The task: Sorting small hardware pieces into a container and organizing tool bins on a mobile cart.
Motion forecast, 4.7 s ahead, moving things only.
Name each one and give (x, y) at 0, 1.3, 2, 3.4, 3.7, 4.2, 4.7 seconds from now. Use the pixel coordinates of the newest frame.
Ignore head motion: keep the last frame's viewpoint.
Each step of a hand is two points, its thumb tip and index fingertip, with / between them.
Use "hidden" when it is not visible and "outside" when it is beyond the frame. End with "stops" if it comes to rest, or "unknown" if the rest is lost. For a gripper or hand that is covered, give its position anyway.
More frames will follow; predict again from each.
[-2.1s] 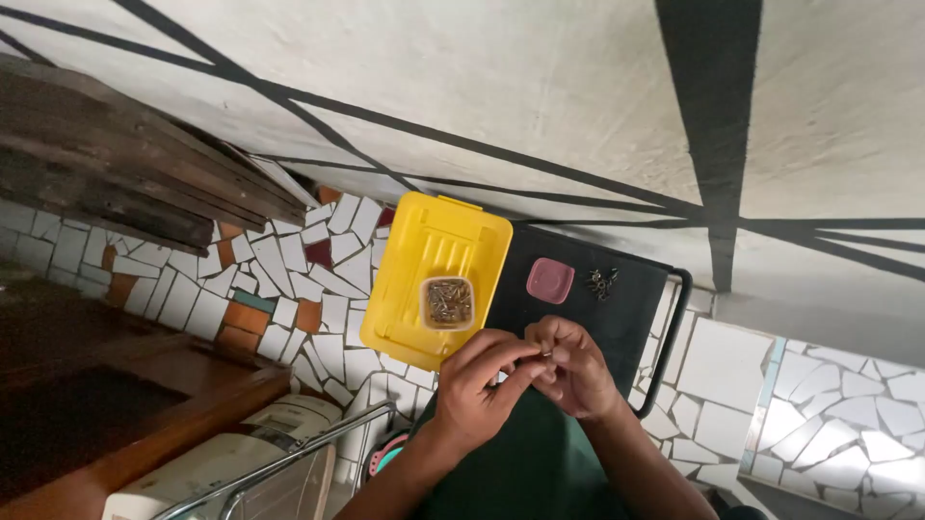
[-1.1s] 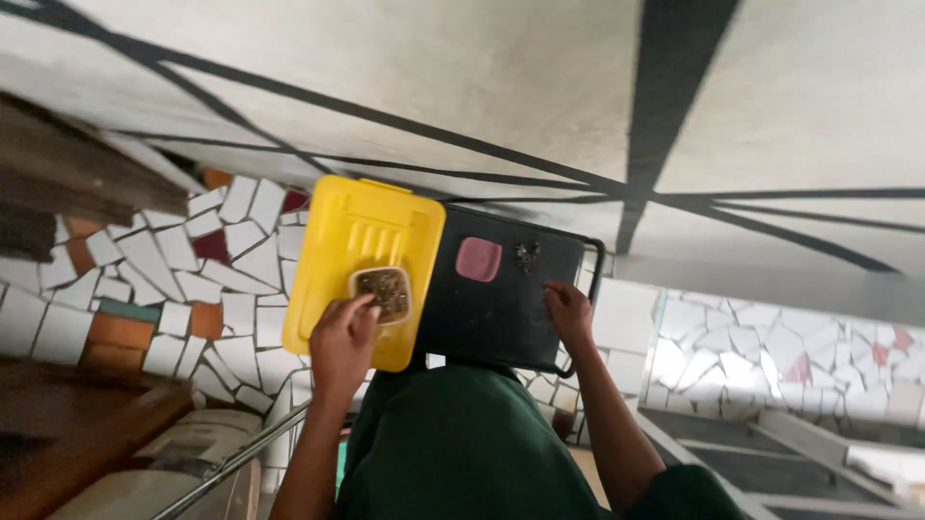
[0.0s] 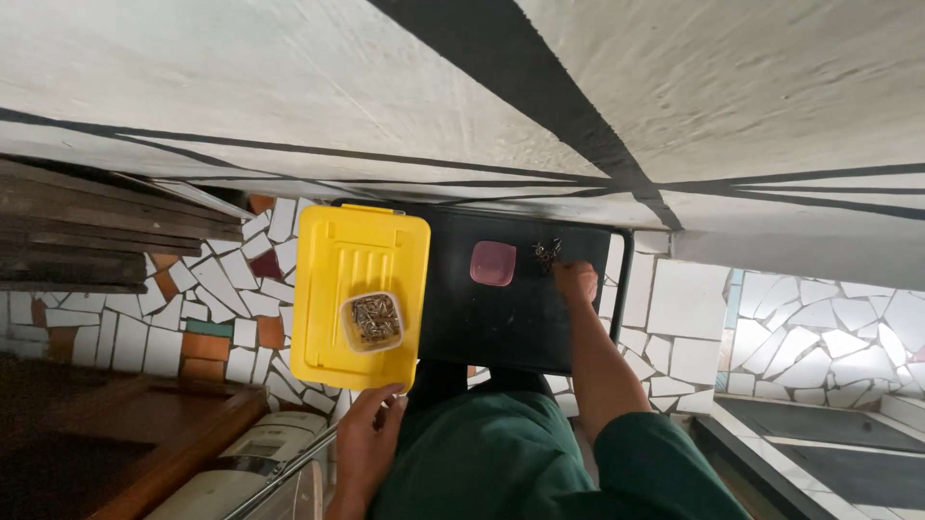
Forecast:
small metal screw: hidden (335, 450) (358, 345) hidden hidden hidden hidden
small metal screw: hidden hidden hidden (486, 324) (420, 415) (357, 411) (348, 348)
left hand: (401, 404)/(402, 385) (323, 449)/(343, 444) (356, 350)/(357, 343) (419, 396)/(418, 373) (417, 425)/(415, 410) (350, 409)/(356, 406) (344, 351)/(341, 344)
right hand: (561, 270)/(560, 272) (450, 385)/(438, 372) (569, 306)/(569, 302) (488, 323)/(489, 332) (428, 417)/(425, 411) (422, 376)/(412, 367) (549, 320)/(553, 313)

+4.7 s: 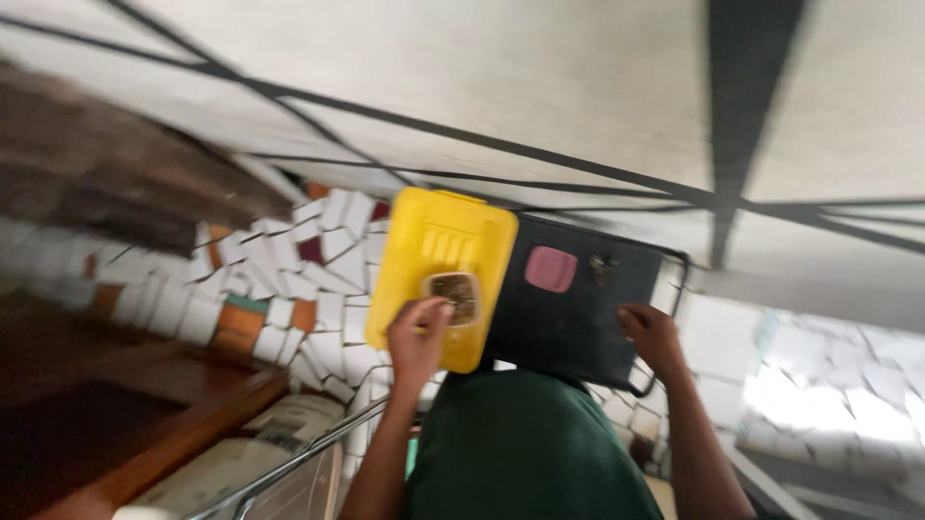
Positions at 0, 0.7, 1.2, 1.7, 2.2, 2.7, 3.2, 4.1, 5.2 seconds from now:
small metal screw: hidden hidden hidden hidden (608, 252) (566, 336) (517, 359) (488, 380) (435, 310)
left hand: (446, 305)/(443, 300) (497, 360)/(496, 351) (511, 363)/(507, 352) (512, 366)/(508, 355) (515, 363)/(514, 352) (554, 359)/(546, 342) (512, 367)/(512, 364) (492, 383)/(481, 383) (433, 315)/(433, 307)
right hand: (621, 312)/(623, 308) (632, 255)/(625, 243) (622, 248)/(624, 250) (626, 249)/(622, 250) (612, 251)/(607, 256) (570, 330)/(567, 342) (522, 351)/(519, 354) (609, 294)/(605, 307) (607, 350)/(609, 354)

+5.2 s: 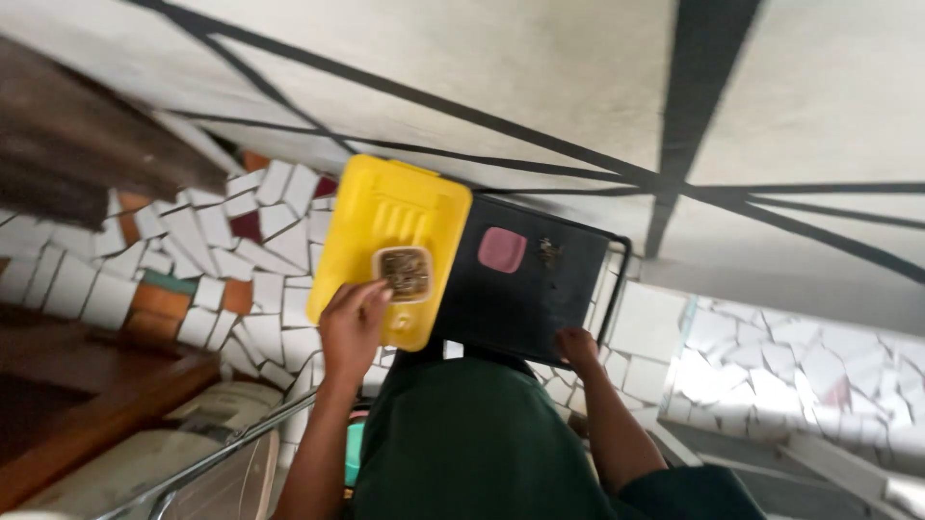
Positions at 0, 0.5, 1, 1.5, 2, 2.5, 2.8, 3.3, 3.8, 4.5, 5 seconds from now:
small metal screw: hidden hidden hidden hidden (503, 333) (379, 308) (367, 305) (367, 323) (359, 320) (413, 283) hidden
left hand: (386, 291)/(385, 283) (431, 338)/(434, 331) (447, 337)/(446, 327) (506, 315)/(504, 297) (502, 339)/(502, 331) (365, 307)/(378, 307) (334, 303)/(346, 299) (354, 322)/(357, 316) (351, 318)/(357, 315) (411, 291)/(411, 279) (456, 336)/(459, 323)
right hand: (554, 331)/(555, 336) (568, 264)/(567, 262) (573, 244)/(572, 244) (572, 247)/(568, 248) (509, 331)/(494, 338) (432, 316)/(415, 311) (394, 304)/(390, 291) (374, 330)/(376, 311) (476, 292)/(478, 279) (561, 309)/(564, 306) (558, 285)/(559, 286)

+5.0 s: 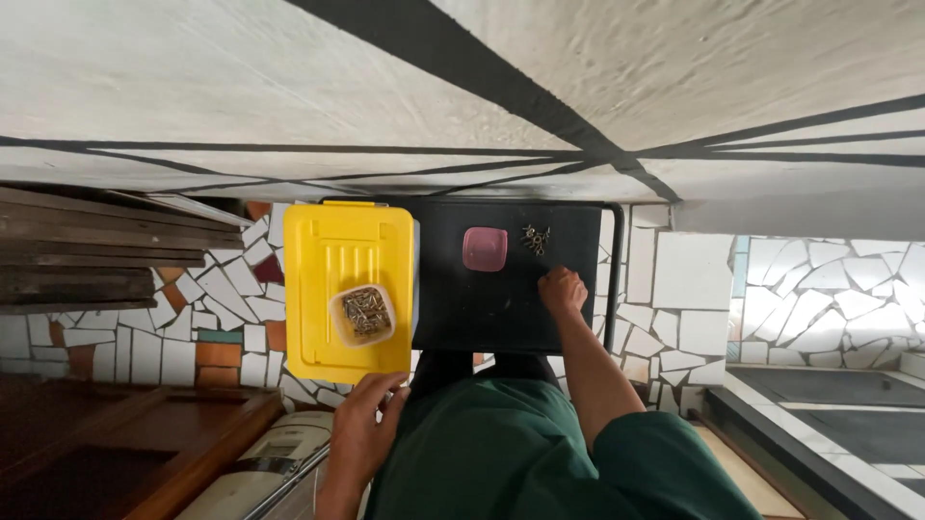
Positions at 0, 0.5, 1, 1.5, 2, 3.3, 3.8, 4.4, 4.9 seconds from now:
small metal screw: (515, 309) (455, 378) (398, 414) (364, 403) (387, 311) hidden hidden hidden hidden
small metal bolt: hidden hidden hidden hidden hidden hidden hidden (471, 330) (366, 440)
left hand: (405, 392)/(408, 375) (430, 417)/(422, 391) (335, 469)/(324, 463) (274, 458)/(272, 451) (319, 419)/(307, 391) (402, 409)/(398, 380) (400, 406)/(393, 381) (414, 400)/(418, 371) (350, 446)/(351, 438)
right hand: (548, 280)/(552, 280) (439, 392)/(441, 400) (366, 449)/(360, 447) (332, 435)/(332, 421) (362, 331)/(358, 323) (535, 242)/(535, 234) (542, 240)/(539, 243) (474, 341)/(482, 330) (391, 442)/(404, 425)

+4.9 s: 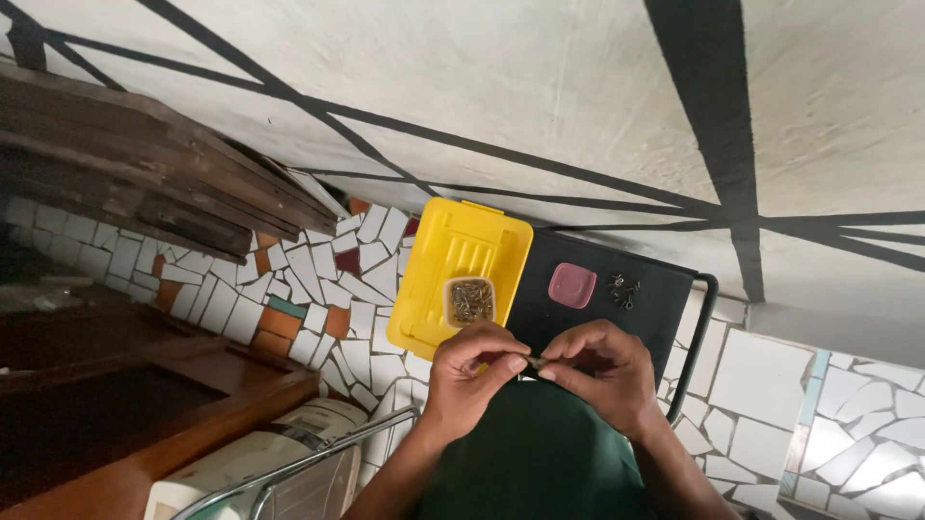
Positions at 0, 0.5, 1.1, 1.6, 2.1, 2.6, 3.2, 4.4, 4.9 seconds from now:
small metal bolt: (533, 361) (470, 347) (472, 298) hidden hidden hidden hidden hidden hidden
left hand: (524, 358)/(528, 352) (460, 338)/(461, 340) (430, 343)/(431, 339) (453, 349)/(439, 325) (467, 351)/(451, 328) (467, 350)/(454, 326) (472, 350)/(457, 325) (475, 356)/(462, 336) (477, 355)/(464, 338)
right hand: (545, 373)/(565, 359) (469, 361)/(475, 348) (482, 299)/(481, 291) (621, 322)/(620, 320) (624, 285)/(625, 284) (630, 288)/(626, 289) (666, 264)/(665, 258) (627, 276)/(629, 272) (630, 274)/(628, 273)

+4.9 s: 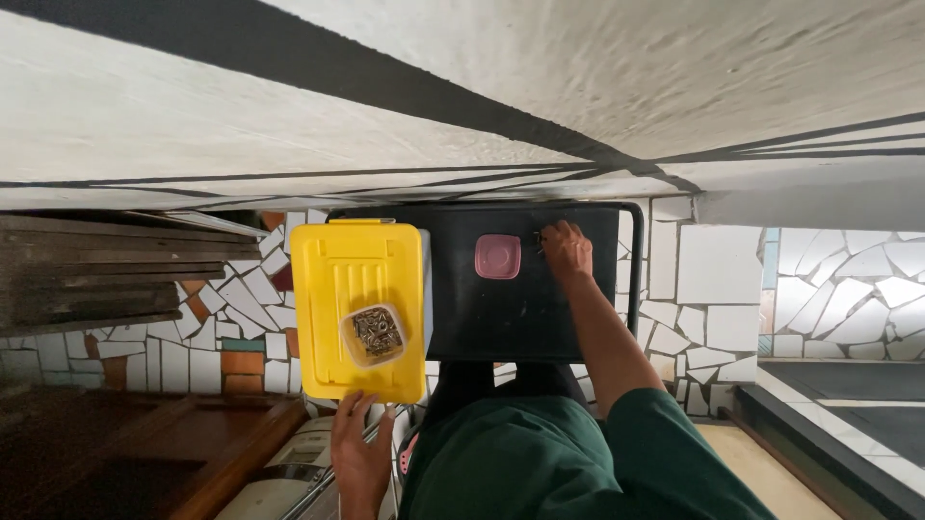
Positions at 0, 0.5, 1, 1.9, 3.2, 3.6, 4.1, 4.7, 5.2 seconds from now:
small metal screw: hidden (519, 282) (381, 496) (365, 397) hidden hidden hidden hidden hidden
small metal screw: hidden hidden hidden hidden hidden (527, 232) (367, 424) (387, 324) hidden
left hand: (390, 413)/(373, 396) (394, 413)/(386, 398) (372, 514)/(362, 507) (308, 452)/(304, 447) (372, 425)/(371, 414) (373, 421)/(377, 410) (341, 440)/(348, 425) (308, 410)/(308, 402) (335, 414)/(339, 406)
right hand: (549, 239)/(547, 238) (522, 280)/(521, 279) (401, 490)/(396, 481) (370, 400)/(370, 389) (549, 241)/(551, 241) (527, 232)/(524, 238) (372, 422)/(373, 433) (390, 325)/(390, 324) (540, 249)/(539, 242)

